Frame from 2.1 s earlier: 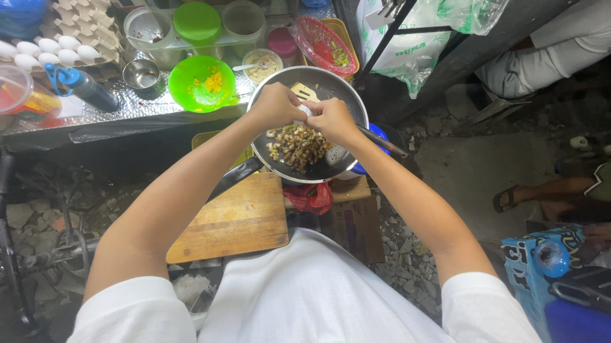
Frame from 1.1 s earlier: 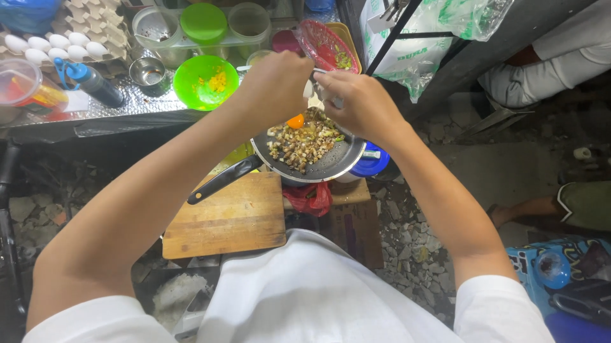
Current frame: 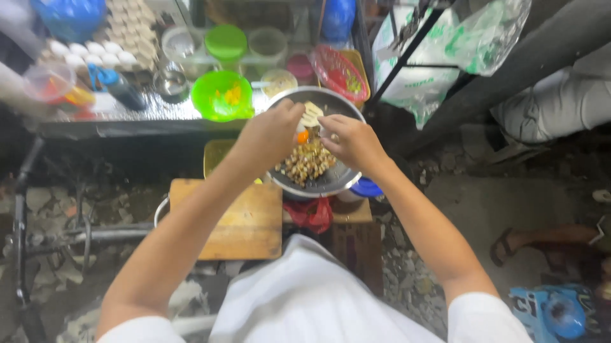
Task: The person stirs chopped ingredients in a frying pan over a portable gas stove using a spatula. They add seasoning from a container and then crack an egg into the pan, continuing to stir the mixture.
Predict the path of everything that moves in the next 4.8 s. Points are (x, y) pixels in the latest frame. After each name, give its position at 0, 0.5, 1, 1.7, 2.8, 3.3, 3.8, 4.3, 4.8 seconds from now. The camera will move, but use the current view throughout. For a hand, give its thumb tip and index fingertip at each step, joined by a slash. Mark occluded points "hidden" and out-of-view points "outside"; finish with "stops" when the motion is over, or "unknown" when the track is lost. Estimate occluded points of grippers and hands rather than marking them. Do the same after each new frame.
white egg (shell): (315, 125) (319, 130) (426, 142) hidden hidden hidden hidden hidden hidden
cream slotted spatula with dark handle: (313, 113) (313, 113) (313, 113) (313, 113) (328, 161) (320, 158) (318, 167) (311, 149) (322, 152)
left hand: (293, 135)/(297, 120) (313, 143)/(300, 121) (351, 188)/(338, 136) (246, 232)/(242, 226) (221, 204)/(211, 189) (211, 200)/(211, 187) stops
right hand: (322, 139)/(316, 119) (331, 143)/(333, 116) (432, 158)/(439, 133) (425, 207)/(416, 199) (380, 199)/(379, 194) (373, 199)/(375, 190) (374, 209)/(376, 201) (361, 187)/(360, 180) (371, 193)/(370, 184)

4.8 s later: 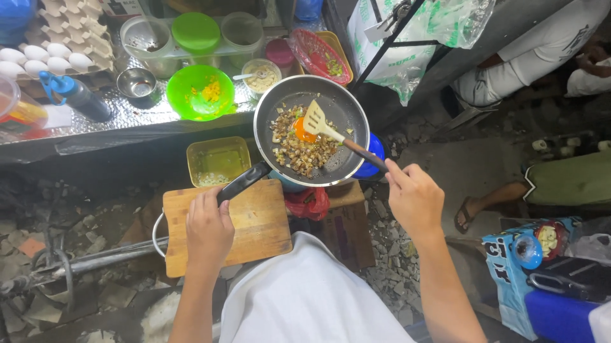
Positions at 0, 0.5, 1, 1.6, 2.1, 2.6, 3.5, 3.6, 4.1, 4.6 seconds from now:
cream slotted spatula with dark handle: (345, 141) (347, 145) (376, 137) (367, 148) (369, 151) (364, 138) (362, 143) (348, 146) (397, 146) (400, 128)
left hand: (224, 202)/(223, 190) (225, 203)/(223, 191) (218, 200)/(215, 189) (134, 251)/(136, 253) (202, 306)/(204, 306) (196, 289)/(197, 288) (154, 203)/(156, 201) (170, 196)/(174, 194) (238, 191)/(225, 177) (241, 192)/(230, 184)
right hand: (389, 173)/(386, 165) (390, 176)/(388, 169) (423, 175)/(420, 166) (416, 181)/(411, 168) (421, 183)/(417, 171) (413, 173)/(408, 161) (405, 185)/(402, 175) (391, 184)/(388, 175) (453, 169)/(453, 168) (450, 121)/(455, 128)

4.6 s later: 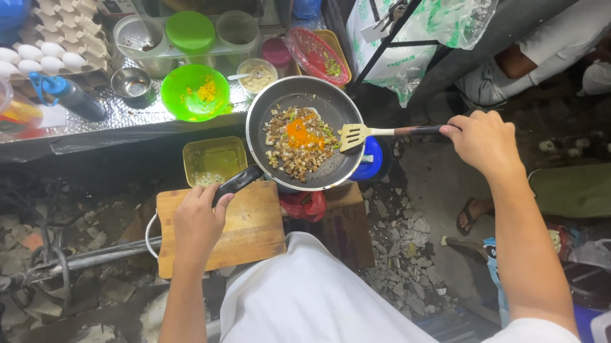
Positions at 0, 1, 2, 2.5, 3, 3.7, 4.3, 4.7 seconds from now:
cream slotted spatula with dark handle: (393, 131) (367, 141) (337, 110) (370, 158) (322, 136) (330, 123) (339, 107) (380, 133)
right hand: (446, 125)/(452, 132) (415, 142)/(416, 143) (383, 95)/(386, 97) (421, 155)/(429, 159) (363, 147)/(376, 150) (381, 125)/(393, 125) (380, 119)/(397, 126) (434, 137)/(445, 145)

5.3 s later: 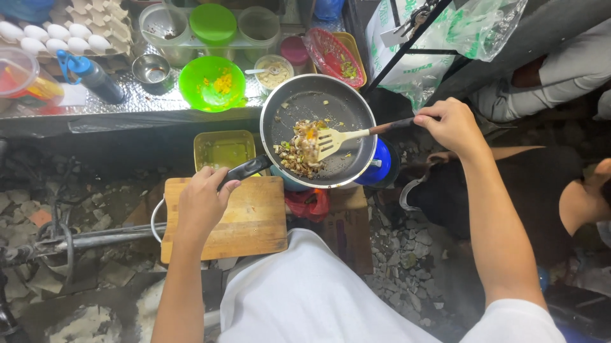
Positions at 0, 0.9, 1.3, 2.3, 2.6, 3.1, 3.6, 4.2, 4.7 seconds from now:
cream slotted spatula with dark handle: (368, 131) (382, 130) (358, 141) (322, 108) (359, 127) (366, 140) (386, 123) (352, 124) (342, 124)
right hand: (415, 117)/(416, 115) (439, 120)/(442, 122) (409, 139)/(411, 140) (366, 109)/(377, 112) (408, 130)/(421, 131) (407, 159)/(423, 170) (431, 108)/(432, 105) (401, 106)/(405, 104) (389, 108)/(396, 103)

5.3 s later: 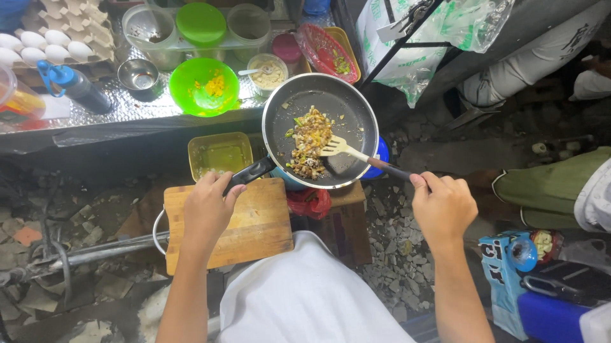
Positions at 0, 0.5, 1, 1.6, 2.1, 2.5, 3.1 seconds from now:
cream slotted spatula with dark handle: (368, 159) (350, 132) (327, 122) (359, 124) (362, 141) (372, 146) (384, 160)
right hand: (412, 176)/(422, 179) (397, 146)/(406, 152) (369, 133)/(384, 137) (408, 139)/(419, 143) (407, 154)/(418, 153) (421, 160)/(430, 162) (431, 173)/(442, 175)

